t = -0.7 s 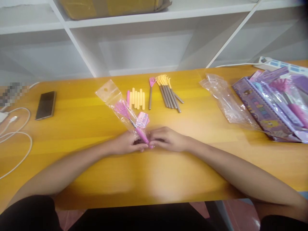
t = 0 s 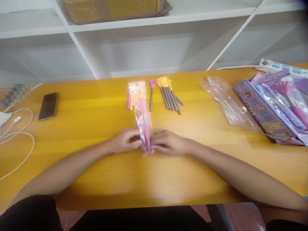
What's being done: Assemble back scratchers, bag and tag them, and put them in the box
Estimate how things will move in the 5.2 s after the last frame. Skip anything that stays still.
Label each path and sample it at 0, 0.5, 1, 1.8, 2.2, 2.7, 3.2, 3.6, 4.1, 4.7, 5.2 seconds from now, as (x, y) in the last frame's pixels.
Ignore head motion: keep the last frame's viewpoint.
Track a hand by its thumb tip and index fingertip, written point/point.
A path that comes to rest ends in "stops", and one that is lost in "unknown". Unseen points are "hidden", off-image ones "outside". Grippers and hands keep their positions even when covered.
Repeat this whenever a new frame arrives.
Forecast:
pink back scratcher in clear bag: (143, 119) (140, 152) (140, 184) (141, 180) (142, 179) (142, 178) (142, 179) (143, 177) (143, 177) (143, 175) (143, 174)
small pink paper tag: (144, 121) (144, 121) (142, 121) (149, 123) (151, 121) (155, 137) (149, 138) (150, 130) stops
left hand: (143, 142)/(145, 142) (139, 125)/(137, 118) (152, 147)/(144, 150) (148, 138)/(145, 142) (150, 146)/(152, 138) (148, 137)/(143, 139) (144, 134)/(146, 137) (147, 140)/(150, 123) (145, 139)/(152, 127) (140, 133)/(150, 127) (137, 131)/(148, 124)
right hand: (152, 150)/(149, 154) (149, 181)/(155, 178) (152, 125)/(143, 117) (150, 126)/(148, 118) (151, 123)/(153, 122) (159, 139)/(160, 140) (153, 139)/(150, 137) (152, 134)/(152, 132) (158, 127)/(155, 126) (161, 129)/(154, 128) (163, 132)/(152, 131)

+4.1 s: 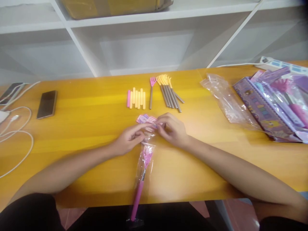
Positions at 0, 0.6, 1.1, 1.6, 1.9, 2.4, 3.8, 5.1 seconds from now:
small pink paper tag: (151, 126) (152, 127) (151, 128) (150, 129) (151, 130) (151, 130) (149, 134) (149, 134)
left hand: (145, 137)/(152, 125) (140, 132)/(149, 126) (136, 129)/(148, 122) (137, 130)/(148, 123) (138, 132)/(150, 124) (137, 131)/(149, 122) stops
right hand: (158, 125)/(155, 124) (160, 127)/(153, 126) (162, 130)/(152, 129) (160, 132)/(154, 134) (160, 131)/(156, 135) (160, 130)/(156, 130) (160, 133)/(153, 131) (156, 126)/(156, 120)

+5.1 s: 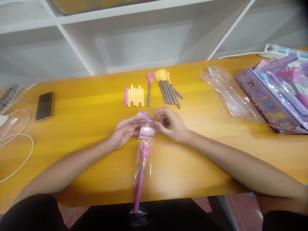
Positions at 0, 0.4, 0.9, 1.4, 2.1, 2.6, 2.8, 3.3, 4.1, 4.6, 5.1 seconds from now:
left hand: (136, 128)/(146, 118) (147, 137)/(151, 124) (146, 135)/(148, 127) (146, 136)/(146, 130) (147, 140)/(142, 138) (145, 134)/(132, 136) (146, 137)/(133, 138) unknown
right hand: (154, 123)/(154, 117) (155, 122)/(156, 117) (152, 135)/(149, 133) (153, 136)/(149, 135) (155, 138)/(149, 137) (151, 133)/(157, 132) (147, 140)/(153, 139) (148, 141)/(153, 145) (149, 142)/(153, 145) (150, 142)/(151, 145) (155, 141)/(157, 144)

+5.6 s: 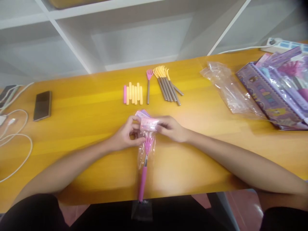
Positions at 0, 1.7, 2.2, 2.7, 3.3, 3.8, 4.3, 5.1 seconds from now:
pink back scratcher in clear bag: (145, 162) outside (300, 82) stops
small pink paper tag: (149, 124) (281, 59) (278, 60) stops
pink handle grip: (125, 94) (125, 94) (123, 93) (116, 97) (110, 98) (132, 118) (135, 121) (134, 116)
telescopic metal rod with pink claw: (148, 87) (148, 87) (148, 87) (150, 92) (151, 95) (160, 97) (167, 103) (166, 105)
left hand: (146, 141)/(141, 126) (140, 129)/(138, 131) (124, 112)/(129, 100) (121, 107)/(122, 100) (111, 103)/(113, 100) (133, 120)/(134, 119) (134, 124)/(135, 123) (133, 119)/(136, 116)
right hand: (153, 128)/(151, 131) outside/(302, 65) (164, 89)/(152, 84) (152, 101)/(153, 100) (160, 106)/(161, 105) (151, 105)/(152, 106) (164, 99)/(159, 107) (162, 102)/(156, 108)

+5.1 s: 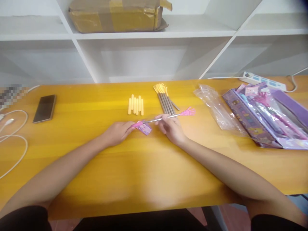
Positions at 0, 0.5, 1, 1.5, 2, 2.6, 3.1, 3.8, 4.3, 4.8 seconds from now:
telescopic metal rod with pink claw: (167, 117) (168, 119) (166, 115) (165, 115) (163, 116) (161, 116) (160, 116) stops
right hand: (163, 115)/(157, 120) (161, 118)/(154, 121) (180, 102)/(177, 107) (185, 101)/(180, 110) (183, 103)/(178, 110) (178, 104)/(175, 110) (176, 105)/(174, 111) (174, 107)/(174, 110) (173, 108)/(173, 111) (171, 110)/(171, 112)

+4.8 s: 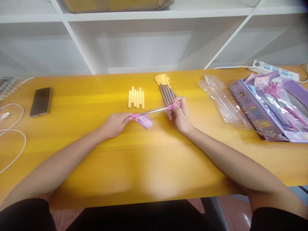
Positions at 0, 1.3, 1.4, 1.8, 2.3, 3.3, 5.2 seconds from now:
pink handle grip: (134, 116) (134, 120) (135, 121) (135, 121) (136, 122) (133, 118) (88, 92)
telescopic metal rod with pink claw: (159, 110) (157, 117) (157, 118) (157, 119) (156, 120) (152, 116) (161, 87)
left hand: (132, 118)/(135, 116) (132, 122)/(137, 119) (133, 123)/(138, 120) (133, 125)/(139, 121) (134, 125)/(140, 122) (133, 120)/(133, 119) (86, 91)/(84, 92)
right hand: (173, 102)/(173, 105) (167, 112)/(167, 114) (166, 114)/(167, 116) (164, 115)/(166, 117) (164, 116)/(165, 118) (161, 114)/(155, 113) (217, 79)/(213, 87)

